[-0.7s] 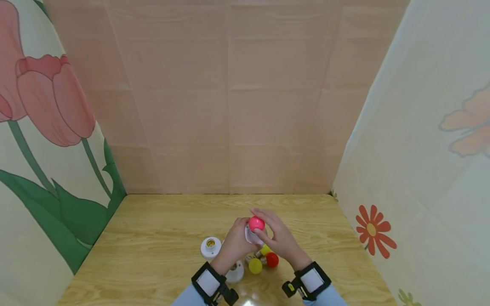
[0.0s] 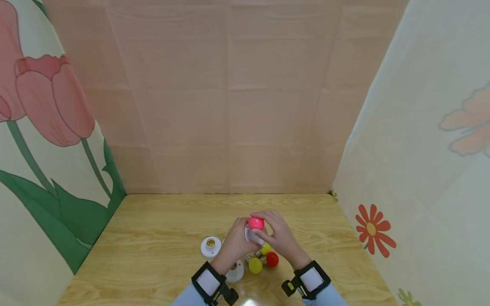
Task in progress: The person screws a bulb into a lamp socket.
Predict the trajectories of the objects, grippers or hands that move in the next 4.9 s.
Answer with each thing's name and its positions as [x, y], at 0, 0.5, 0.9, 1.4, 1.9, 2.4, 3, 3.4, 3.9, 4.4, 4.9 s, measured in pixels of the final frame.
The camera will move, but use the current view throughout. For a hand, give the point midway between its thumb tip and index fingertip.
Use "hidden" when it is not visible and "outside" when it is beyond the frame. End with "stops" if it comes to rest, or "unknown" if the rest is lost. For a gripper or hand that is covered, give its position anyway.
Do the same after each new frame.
white lamp socket: [253, 235] [253, 236] [254, 235] [253, 236] [254, 235] [253, 234] [243, 228] [194, 203] [172, 236] stops
pink light bulb: [256, 224] [257, 225] [258, 223] [256, 224] [256, 224] [253, 224] [242, 219] [189, 197] [168, 230] stops
left hand: [271, 232] [272, 232] [272, 231] [271, 232] [271, 232] [267, 231] [256, 225] [206, 204] [183, 235] [181, 234] [216, 213]
right hand: [264, 223] [265, 225] [265, 222] [264, 224] [270, 217] [296, 221] [298, 240] stops

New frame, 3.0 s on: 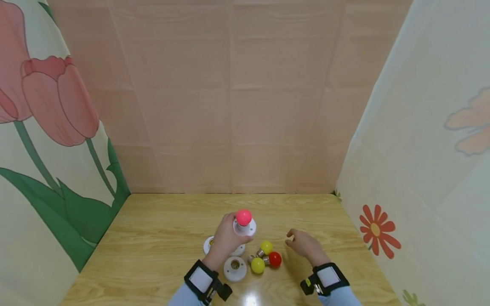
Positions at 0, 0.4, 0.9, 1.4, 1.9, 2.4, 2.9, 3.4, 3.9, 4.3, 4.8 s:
white lamp socket: [245, 228] [196, 202] [174, 235] stops
pink light bulb: [243, 218] [191, 196] [171, 229] stops
white lamp socket: [210, 246] [210, 246] [210, 246] [210, 246] [210, 246] [210, 246] [215, 245] [214, 242] [235, 221] [245, 241] [245, 241]
left hand: [258, 225] [208, 203] [186, 234] [183, 233] [218, 213] [222, 249] [228, 239] [229, 243] [250, 223] [259, 241] [260, 242]
right hand: [300, 240] [302, 241] [300, 240] [298, 241] [300, 241] [298, 243] [296, 243] [298, 244] [297, 245] [293, 247] [289, 260]

